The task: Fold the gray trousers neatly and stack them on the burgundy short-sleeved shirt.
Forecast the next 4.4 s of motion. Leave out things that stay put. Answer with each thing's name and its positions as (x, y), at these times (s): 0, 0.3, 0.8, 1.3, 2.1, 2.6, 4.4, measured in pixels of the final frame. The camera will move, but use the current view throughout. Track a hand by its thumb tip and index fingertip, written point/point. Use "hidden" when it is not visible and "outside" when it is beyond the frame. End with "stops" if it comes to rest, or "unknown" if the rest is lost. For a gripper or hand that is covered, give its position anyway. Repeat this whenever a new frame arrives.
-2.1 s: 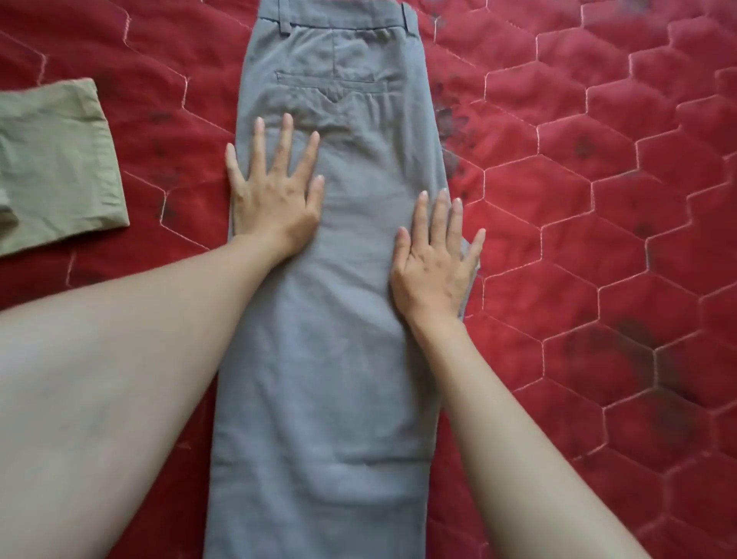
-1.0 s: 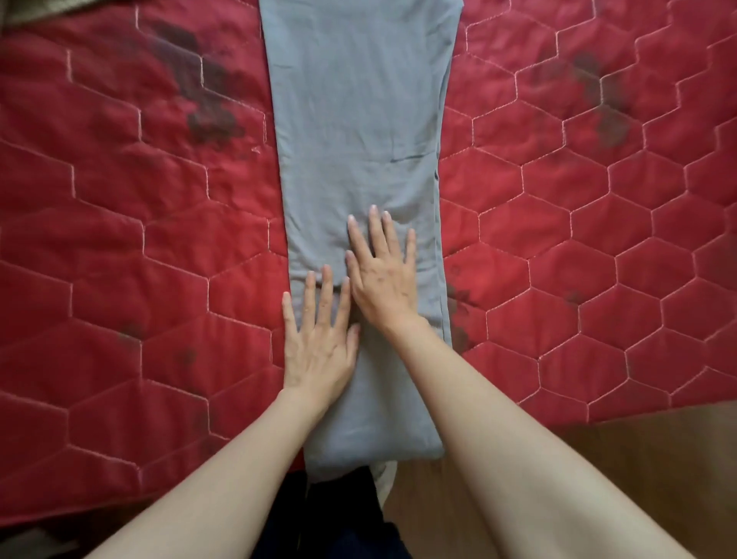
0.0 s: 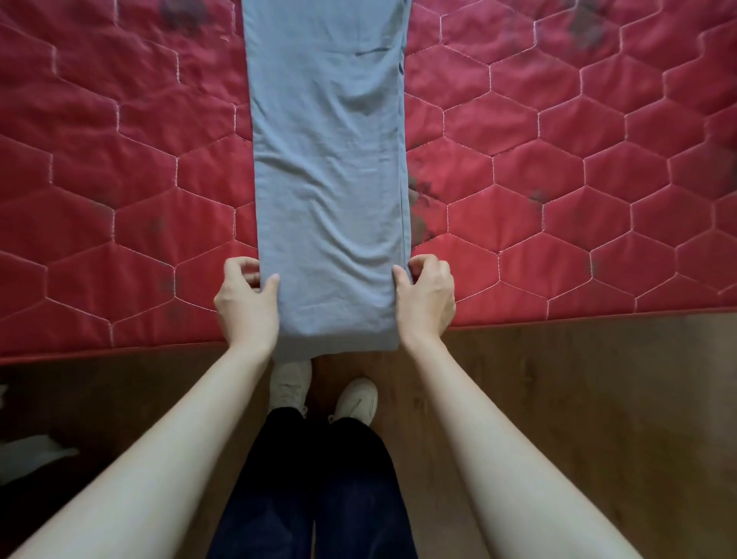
gray trousers: (329, 138) (329, 141) (331, 147) (338, 159) (339, 147) (335, 154) (336, 142)
left hand: (272, 274)/(257, 264) (275, 284)/(273, 282) (273, 289)/(276, 283) (296, 311)/(293, 305) (291, 326)/(292, 326) (279, 280)/(275, 283) (308, 287)/(336, 264)
right hand: (399, 265)/(412, 266) (397, 275)/(408, 274) (385, 280)/(397, 284) (424, 296)/(424, 304) (420, 313)/(420, 314) (413, 272)/(414, 277) (415, 240)/(408, 204)

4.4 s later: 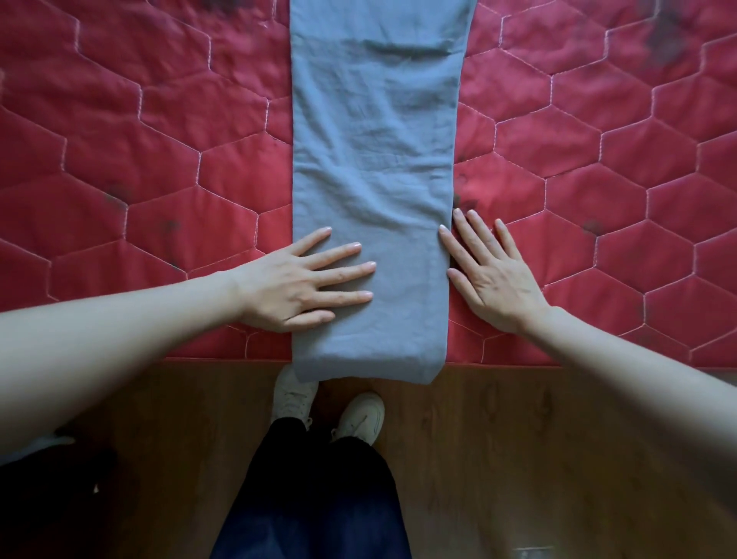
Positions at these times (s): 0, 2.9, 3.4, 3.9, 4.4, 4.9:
gray trousers: (374, 150) outside outside (385, 67) (386, 116) (383, 82)
left hand: (329, 308)/(363, 284) outside (322, 21)/(317, 39) (320, 210)/(317, 202) (333, 149)/(324, 140) outside
right hand: (452, 264)/(447, 223) outside outside/(445, 2) (443, 190)/(449, 209) (444, 149)/(465, 128) outside

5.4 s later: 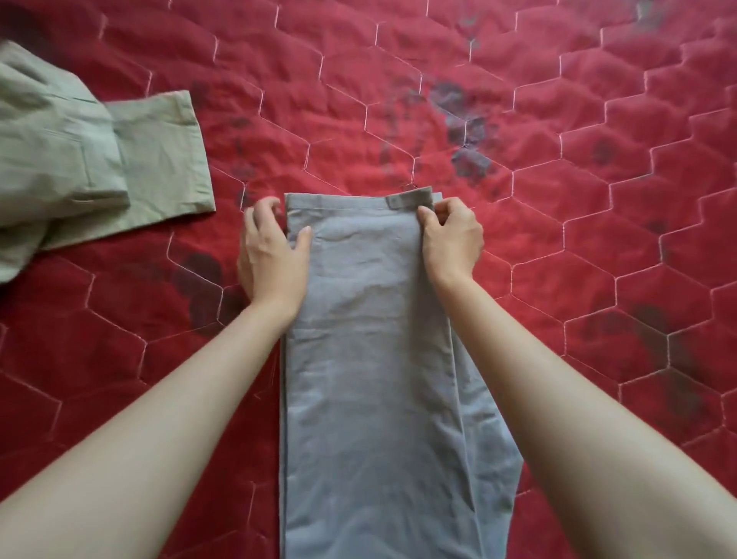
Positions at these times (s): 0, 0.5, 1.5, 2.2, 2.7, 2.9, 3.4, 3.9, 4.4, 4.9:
gray trousers: (374, 386) (376, 391) (376, 391) (388, 403) (386, 316) (378, 299) (373, 284) stops
left hand: (302, 229)/(279, 207) (329, 246)/(319, 207) outside/(359, 542) outside (285, 251)/(286, 225) (301, 212)/(304, 195) (312, 188)/(321, 175) (310, 265)/(295, 225) (331, 284)/(309, 242) (334, 272)/(307, 225)
right hand: (429, 204)/(432, 207) (427, 255)/(447, 221) outside/(443, 516) outside (443, 242)/(460, 232) (422, 206)/(434, 207) (437, 191)/(448, 194) (439, 249)/(460, 215) (413, 307)/(438, 270) (417, 273)/(449, 229)

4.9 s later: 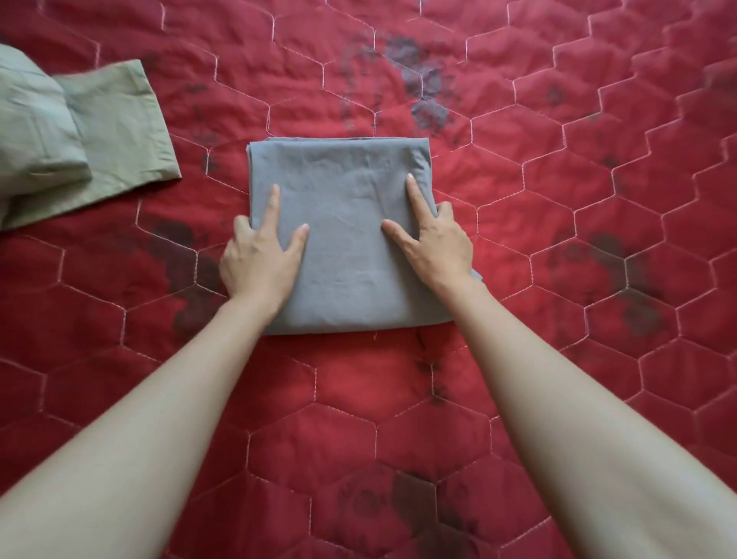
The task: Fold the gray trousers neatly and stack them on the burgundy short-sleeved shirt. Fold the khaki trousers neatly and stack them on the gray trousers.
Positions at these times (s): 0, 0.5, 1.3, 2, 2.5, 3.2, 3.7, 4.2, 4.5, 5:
gray trousers: (346, 235) (416, 420) outside outside stops
left hand: (305, 224)/(274, 181) (375, 436)/(352, 376) outside outside outside outside outside outside outside outside
right hand: (386, 221)/(412, 175) (467, 437)/(503, 378) outside outside outside outside outside outside outside outside

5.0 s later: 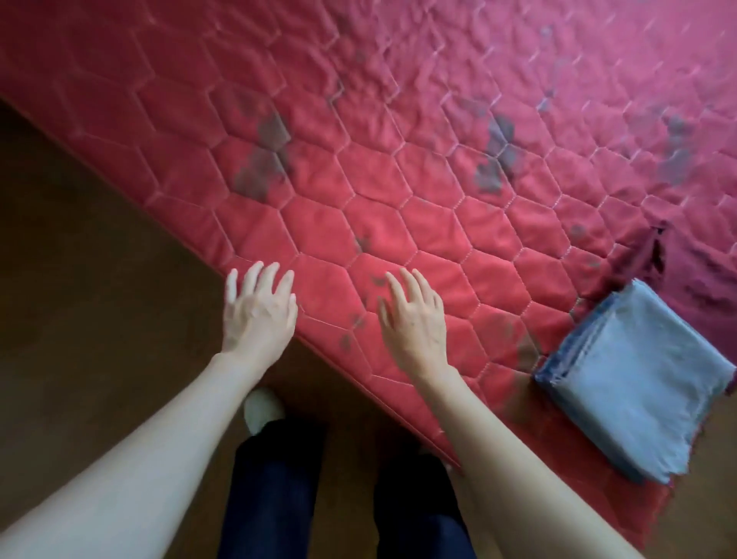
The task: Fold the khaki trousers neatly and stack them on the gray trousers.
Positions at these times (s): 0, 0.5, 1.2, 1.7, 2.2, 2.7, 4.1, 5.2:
left hand: (287, 298)/(284, 275) outside outside outside outside outside outside (262, 70)/(305, 74)
right hand: (385, 300)/(392, 276) outside outside outside outside (139, 66)/(146, 47) (245, 1)/(251, 2) (218, 144)/(252, 172)

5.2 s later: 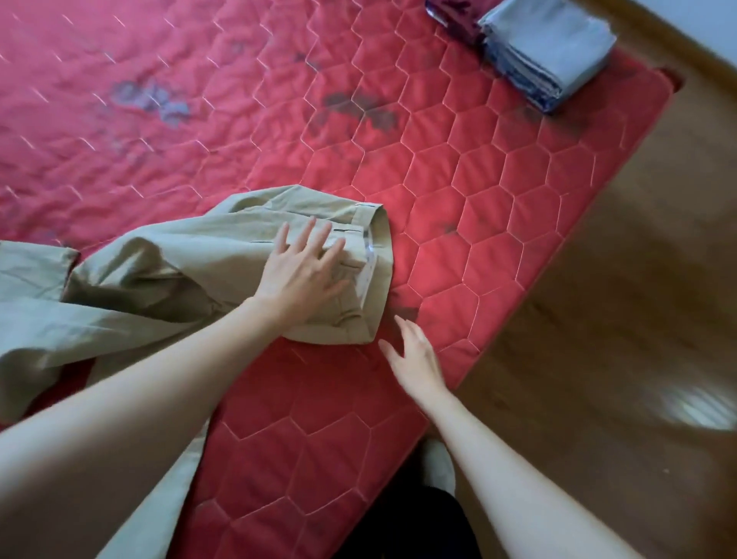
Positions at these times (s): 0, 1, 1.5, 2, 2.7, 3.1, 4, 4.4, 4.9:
khaki trousers: (190, 288) (299, 274) (262, 258) (290, 265) (303, 220) outside hidden hidden hidden
left hand: (347, 276)/(336, 244) (368, 176)/(364, 171) (297, 115)/(298, 116) (352, 156)/(356, 140) (292, 48)/(286, 27) outside unknown
right hand: (382, 340)/(398, 315) (424, 313)/(422, 308) (475, 204)/(455, 200) (362, 204)/(372, 212) (436, 212)/(438, 204) outside unknown

